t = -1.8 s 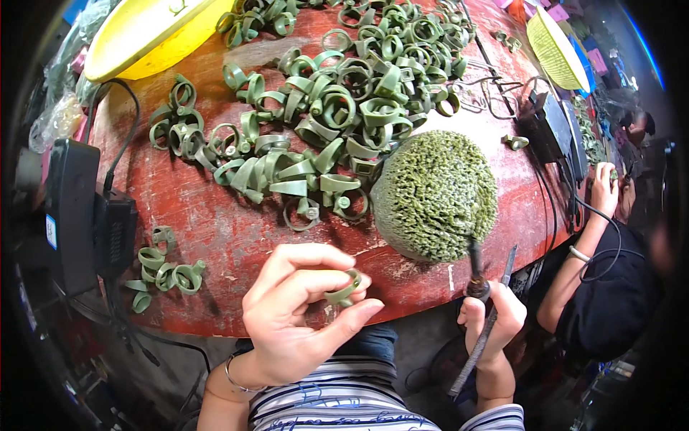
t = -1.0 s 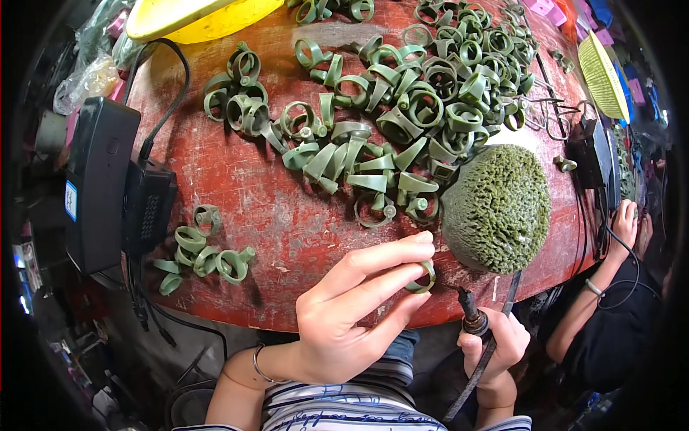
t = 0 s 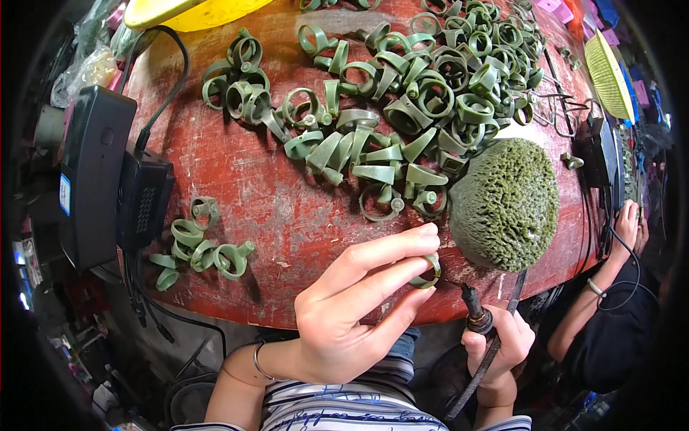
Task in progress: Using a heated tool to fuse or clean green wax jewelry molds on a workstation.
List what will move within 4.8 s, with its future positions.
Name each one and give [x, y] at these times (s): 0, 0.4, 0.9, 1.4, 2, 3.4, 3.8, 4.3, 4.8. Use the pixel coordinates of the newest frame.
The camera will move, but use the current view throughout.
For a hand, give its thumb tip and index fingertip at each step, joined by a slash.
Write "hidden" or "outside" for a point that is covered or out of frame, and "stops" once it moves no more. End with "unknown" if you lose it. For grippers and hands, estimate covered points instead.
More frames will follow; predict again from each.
green wax ring with stem: [426, 272] [428, 276] [427, 283] [424, 282] [423, 280] [427, 282] [417, 288] [418, 294] [420, 295]
soldering iron: [478, 317] [497, 320] [500, 315] [518, 296] [472, 325] [480, 325] [483, 319] [481, 322] [465, 321]
thin metal scraping knife: [491, 349] [502, 348] [501, 348] [519, 337] [483, 353] [487, 352] [492, 349] [496, 347] [487, 349]
left hand: [419, 292]/[428, 259] [423, 299]/[434, 268] [418, 311]/[436, 280] [419, 313]/[436, 279] [420, 316]/[433, 280] [418, 311]/[422, 278] [404, 319]/[404, 289] [408, 317]/[396, 298] [410, 321]/[390, 300]
right hand: [442, 336]/[478, 309] [480, 335]/[481, 316] [485, 332]/[482, 314] [506, 304]/[507, 306] [438, 345]/[459, 318] [447, 341]/[463, 317] [458, 337]/[472, 315] [469, 338]/[476, 319] [440, 342]/[468, 315]

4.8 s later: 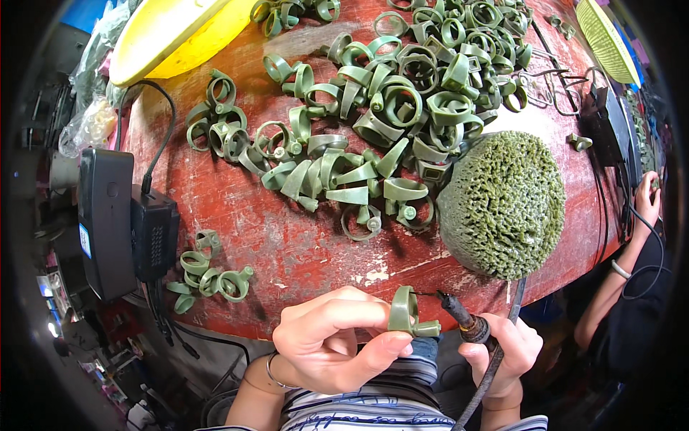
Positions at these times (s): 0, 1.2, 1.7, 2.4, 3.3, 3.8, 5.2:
green wax ring with stem: [406, 312] [406, 313] [406, 313] [367, 297] [278, 281] [256, 289] [256, 289]
gray-green wax ring with stem: [361, 222] [361, 222] [361, 222] [361, 222] [370, 286] [404, 390] [419, 358]
soldering iron: [474, 328] [479, 327] [479, 327] [498, 325] [460, 279] [490, 326] [526, 417]
thin metal scraping knife: [496, 356] [499, 356] [499, 356] [507, 356] [447, 375] [479, 374] [494, 382]
left hand: [398, 337]/[382, 315] [395, 338]/[382, 315] [398, 338]/[382, 316] [364, 315]/[352, 300] [287, 301]/[266, 293] [376, 374]/[398, 354] [412, 377]/[427, 327]
right hand: [445, 351]/[479, 319] [458, 347]/[481, 324] [456, 346]/[481, 322] [478, 348]/[488, 318] [393, 294]/[392, 280] [432, 366]/[415, 346] [482, 390]/[469, 357]

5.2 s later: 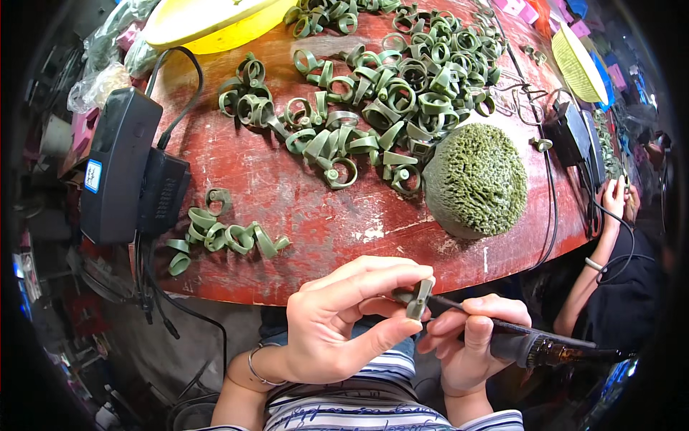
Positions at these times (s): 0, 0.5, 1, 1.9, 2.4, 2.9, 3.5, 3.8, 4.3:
gray-green wax ring with stem: [419, 298] [425, 298] [427, 293] [419, 262] [420, 262] [426, 257] [428, 256] [430, 256] hidden
soldering iron: [530, 348] [534, 345] [558, 335] [552, 261] [556, 261] [539, 303] [533, 300] stops
thin metal scraping knife: [490, 318] [502, 315] [533, 303] [576, 309] [581, 303] [579, 327] [572, 324] stops
left hand: [412, 324]/[422, 270] [416, 322]/[429, 270] [421, 320]/[435, 268] [423, 284]/[427, 237] [424, 285]/[426, 236] [422, 285]/[430, 233] [423, 282]/[435, 230] [424, 281]/[436, 229] unknown
right hand: [481, 324]/[462, 300] [489, 317]/[477, 297] [522, 296]/[530, 285] [562, 284]/[574, 260] [567, 277]/[575, 256] [545, 320]/[552, 308] [542, 317]/[548, 305] [540, 318]/[548, 305] [538, 322]/[546, 306]

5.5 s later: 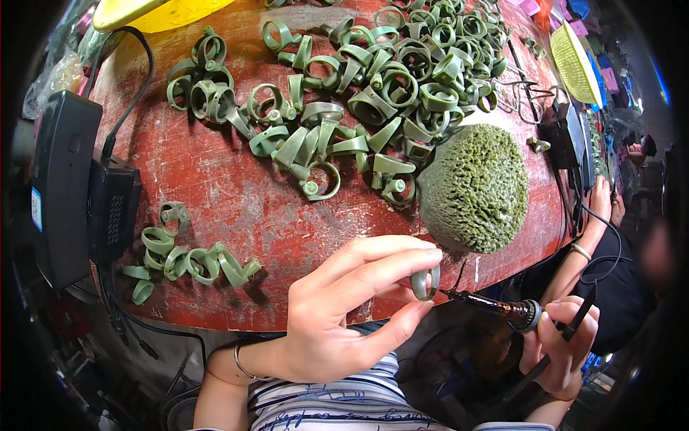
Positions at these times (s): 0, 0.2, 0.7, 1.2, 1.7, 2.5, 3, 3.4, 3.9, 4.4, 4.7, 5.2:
gray-green wax ring with stem: [425, 281] [426, 281] [424, 281] [415, 281] [410, 271] [404, 266] [403, 265] [403, 265] [394, 271] [392, 283] [388, 289] [407, 261]
soldering iron: [524, 314] [523, 314] [538, 309] [514, 282] [465, 308] [460, 304] [461, 305] [482, 310] [497, 282] [492, 279] [500, 290] [466, 306]
thin metal scraping knife: [560, 342] [559, 342] [563, 342] [516, 323] [479, 331] [474, 330] [476, 328] [488, 332] [498, 320] [497, 319] [501, 324] [478, 332]
left hand: [416, 302]/[433, 250] [413, 305]/[430, 253] [417, 303]/[431, 250] [413, 302]/[424, 251] [414, 289]/[414, 241] [411, 286]/[407, 243] [409, 287]/[401, 237] [412, 282]/[405, 237] [403, 290]/[396, 239] [408, 295]/[390, 259] [413, 296]/[394, 282] [406, 289]/[404, 253]
right hand: [529, 328]/[541, 318] [526, 328]/[537, 319] [532, 322]/[556, 304] [494, 296]/[518, 280] [437, 328]/[463, 294] [429, 322]/[460, 289] [431, 322]/[460, 289] [461, 325]/[468, 295] [475, 292]/[491, 281] [473, 290]/[487, 279] [488, 302]/[487, 284] [440, 326]/[456, 296]

